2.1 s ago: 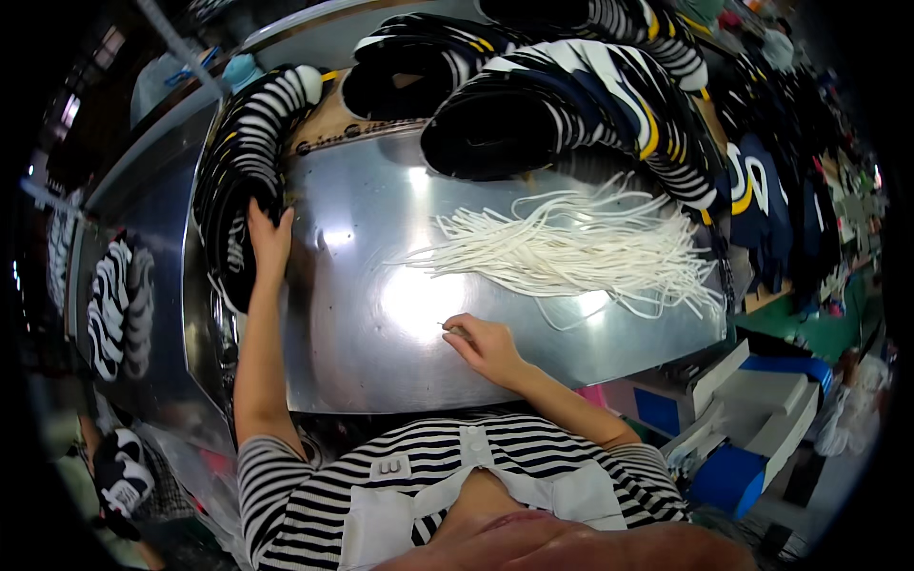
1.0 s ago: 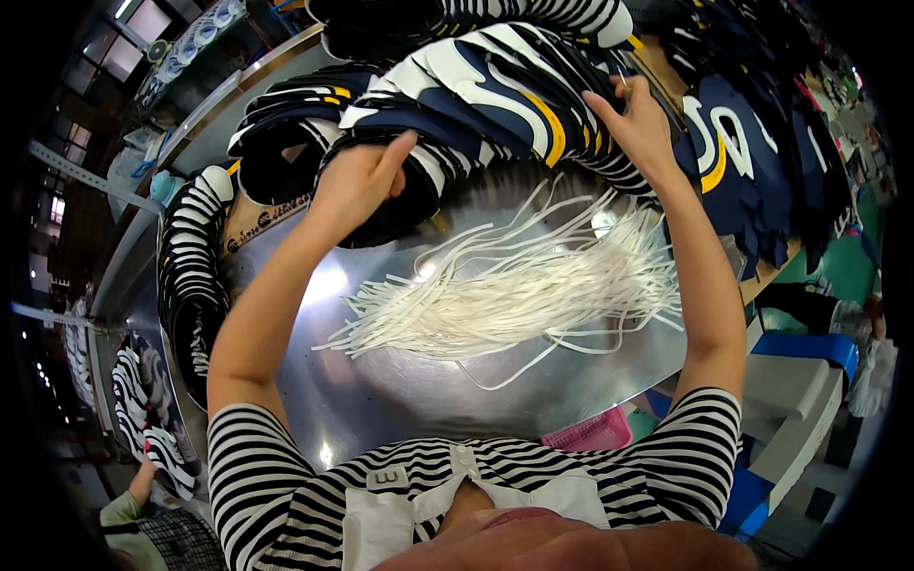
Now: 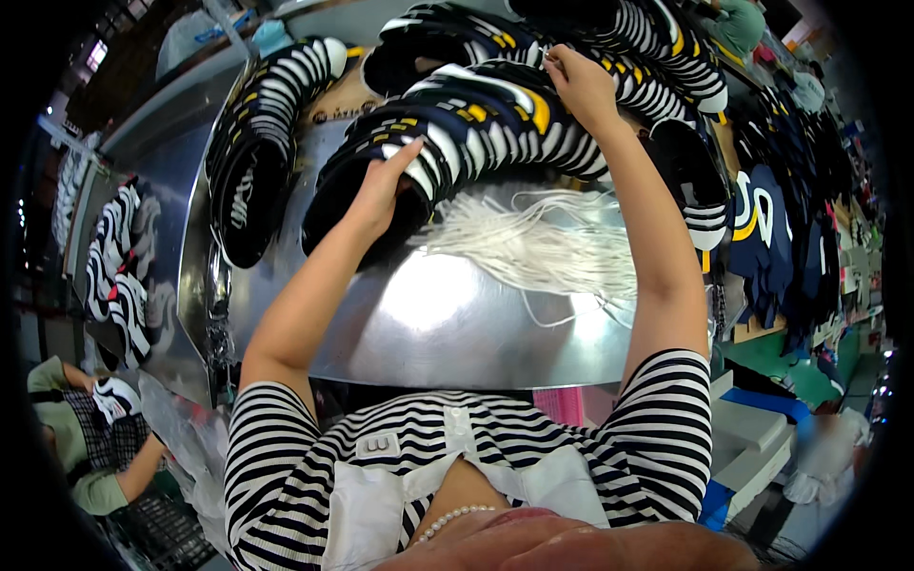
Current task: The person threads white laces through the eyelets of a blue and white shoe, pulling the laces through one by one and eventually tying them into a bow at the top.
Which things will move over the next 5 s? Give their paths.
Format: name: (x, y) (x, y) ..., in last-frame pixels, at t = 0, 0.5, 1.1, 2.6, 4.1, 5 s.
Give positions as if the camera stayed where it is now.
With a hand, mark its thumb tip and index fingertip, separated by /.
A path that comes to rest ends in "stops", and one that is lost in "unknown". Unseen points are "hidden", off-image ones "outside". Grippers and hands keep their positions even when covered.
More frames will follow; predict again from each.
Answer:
navy and white shoe upper: (363, 207) (330, 226) (405, 333) (399, 296) (378, 309) (357, 292)
stack of nested shoe uppers: (478, 136) (329, 231) stops
white shoelace: hidden hidden hidden (445, 352) (409, 350) (427, 327)
small metal lacing hook: (546, 54) hidden hidden (472, 321) hidden hidden
left hand: (416, 144)/(421, 141) (385, 181)/(398, 187) (327, 311)/(351, 302) (412, 301)/(435, 305) (388, 316)/(402, 312) (355, 304)/(346, 279)
right hand: (545, 63)/(550, 59) (478, 239)/(472, 229) (439, 222)/(439, 217) (442, 318)/(456, 307) (452, 341)/(463, 316) (434, 413)/(441, 408)

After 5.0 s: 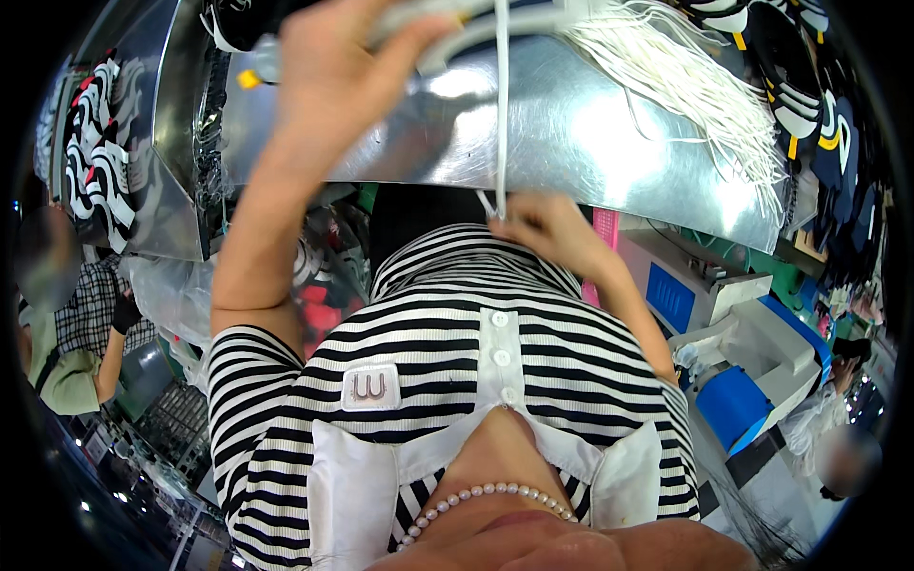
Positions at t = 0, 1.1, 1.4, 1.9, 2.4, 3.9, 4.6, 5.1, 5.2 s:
navy and white shoe upper: (436, 21) (480, 83) (483, 83) (482, 87) (463, 80) (523, 100) (509, 80) stops
white shoelace: (501, 114) (535, 69) (536, 74) (550, 67) (536, 169) (315, 62) (525, 77) (522, 78) (515, 69)
small metal lacing hook: hidden hidden hidden hidden (610, 90) (651, 126) (623, 110) (600, 99) (619, 73)
left hand: (438, 28)/outside (514, 86)/(494, 80) (511, 88)/(496, 80) (495, 108)/(509, 92) (495, 117)/(487, 123) (171, 65)/(161, 66) (496, 57)/(491, 55) (501, 57)/(502, 54) (482, 45)/(492, 44)
right hand: (498, 230)/(506, 225) (544, 107)/(548, 105) (536, 115)/(539, 113) (519, 115)/(535, 102) (559, 93)/(587, 71) (620, 115)/(631, 107) (582, 90)/(589, 79) (579, 87)/(582, 71) (597, 73)/(601, 58)

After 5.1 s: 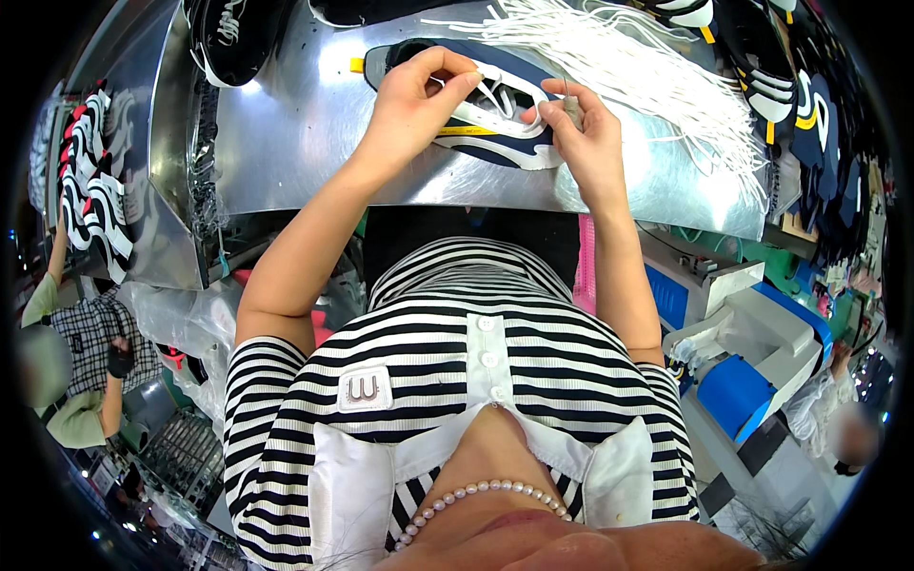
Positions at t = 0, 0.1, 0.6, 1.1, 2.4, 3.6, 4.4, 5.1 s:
navy and white shoe upper: (478, 103) (481, 100) (461, 100) (510, 101) (466, 108) (495, 109) (474, 101) (481, 95)
white shoelace: (494, 97) (485, 89) (281, 82) (543, 166) (514, 154) hidden (517, 135) (508, 111)
small metal lacing hook: (571, 108) (587, 82) (576, 98) (563, 117) hidden hidden hidden hidden
left hand: (472, 78)/(474, 75) (452, 69)/(462, 67) (86, 121)/(87, 105) (532, 85)/(531, 75) (500, 118)/(494, 118) (393, 26)/(395, 42) (488, 135)/(472, 113) (488, 135)/(475, 119)
right hand: (550, 100)/(552, 83) (566, 84)/(569, 68) (540, 82)/(547, 66) (538, 106)/(531, 96) (533, 121)/(533, 112) (557, 71)/(557, 61) (526, 154)/(529, 131) (514, 145)/(522, 126)

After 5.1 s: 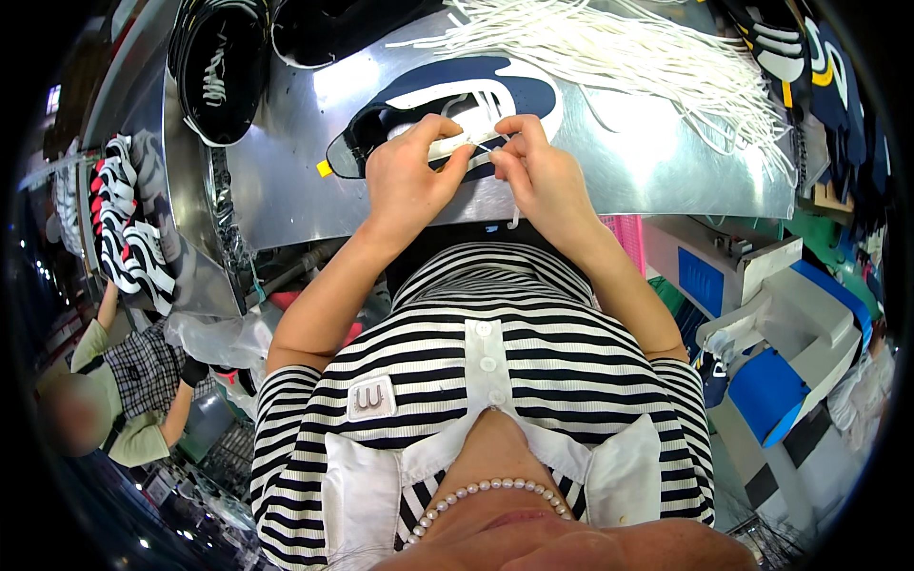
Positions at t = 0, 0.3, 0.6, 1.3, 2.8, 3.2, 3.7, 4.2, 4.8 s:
navy and white shoe upper: (454, 111) (458, 110) (447, 114) (449, 130) (443, 150) (443, 152) (457, 137) (459, 134) (447, 95)
white shoelace: (491, 120) (494, 118) (467, 113) hidden (488, 177) (483, 163) (494, 140) (490, 141) (472, 105)
small metal lacing hook: hidden hidden hidden hidden hidden hidden (548, 122) (554, 120) (562, 185)
left hand: (468, 151)/(453, 137) (470, 148)/(457, 132) (471, 165)/(476, 145) (471, 182)/(465, 178) (456, 158)/(446, 125) (446, 154)/(441, 113) (445, 129)/(434, 88) (439, 150)/(435, 116) (465, 130)/(457, 109)
right hand: (497, 157)/(504, 135) (498, 158)/(506, 137) (479, 150)/(491, 129) (492, 143)/(490, 132) (487, 154)/(495, 144) (492, 145)/(499, 128) (525, 126)/(539, 116) (526, 128)/(538, 120) (518, 195)/(522, 184)

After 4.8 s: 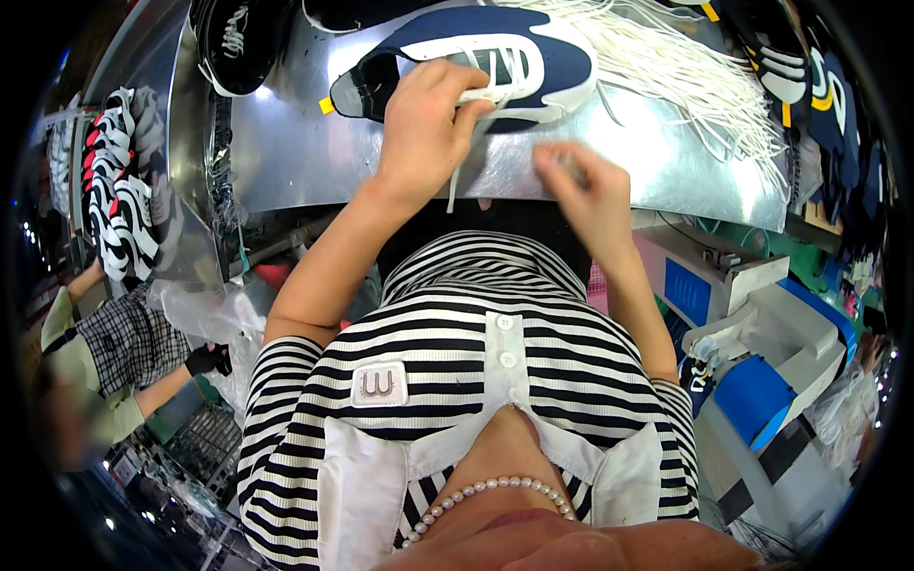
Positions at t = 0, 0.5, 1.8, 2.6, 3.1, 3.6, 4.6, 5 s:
navy and white shoe upper: (471, 69) (481, 61) (476, 95) (471, 109) (460, 110) (473, 116) (455, 118) (454, 119)
white shoelace: (493, 83) (540, 95) (524, 107) (512, 109) (489, 140) (533, 111) (501, 124) (497, 131)
small metal lacing hook: (571, 168) (568, 128) (569, 141) (525, 123) (496, 114) (504, 103) (521, 81) (530, 86)
left hand: (484, 104)/(480, 83) (502, 119)/(511, 93) (505, 123)/(488, 102) (494, 143)/(489, 129) (478, 149)/(479, 141) (485, 151)/(488, 132) (484, 110)/(456, 81) (476, 113)/(455, 83)
right hand: (528, 173)/(532, 165) (538, 138)/(531, 139) (539, 127)/(553, 116) (505, 140)/(530, 127) (507, 128)/(504, 116) outside (496, 81)/(494, 71) (507, 113)/(516, 109)

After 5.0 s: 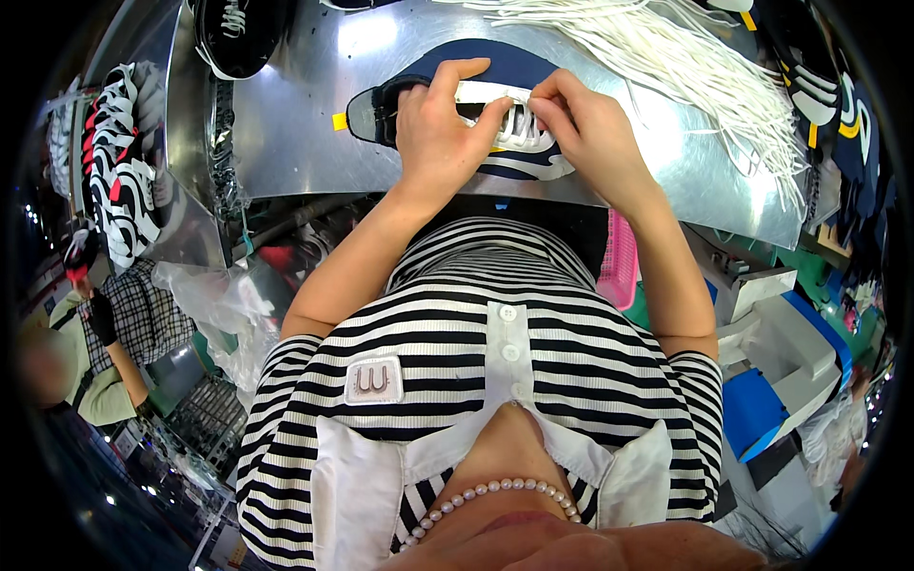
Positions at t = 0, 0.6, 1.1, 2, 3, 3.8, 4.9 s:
navy and white shoe upper: (474, 108) (477, 107) (475, 103) (493, 103) (482, 101) (486, 92) (417, 98)
white shoelace: (520, 123) (507, 112) (507, 108) (506, 117) (509, 95) (515, 93) (456, 86)
small metal lacing hook: (560, 80) (573, 91) (583, 91) (524, 181) (544, 122) hidden (497, 52)
left hand: (498, 104)/(478, 70) (482, 93)/(470, 59) (483, 101)/(481, 63) (477, 105)/(470, 62) (489, 128)/(478, 105) (495, 145)/(497, 121) (357, 118)/(381, 81)
right hand: (533, 108)/(542, 102) (560, 91)/(561, 85) (545, 85)/(539, 66) (494, 176)/(494, 163) (504, 110)/(506, 113) (504, 132)/(514, 131) (475, 60)/(475, 51)

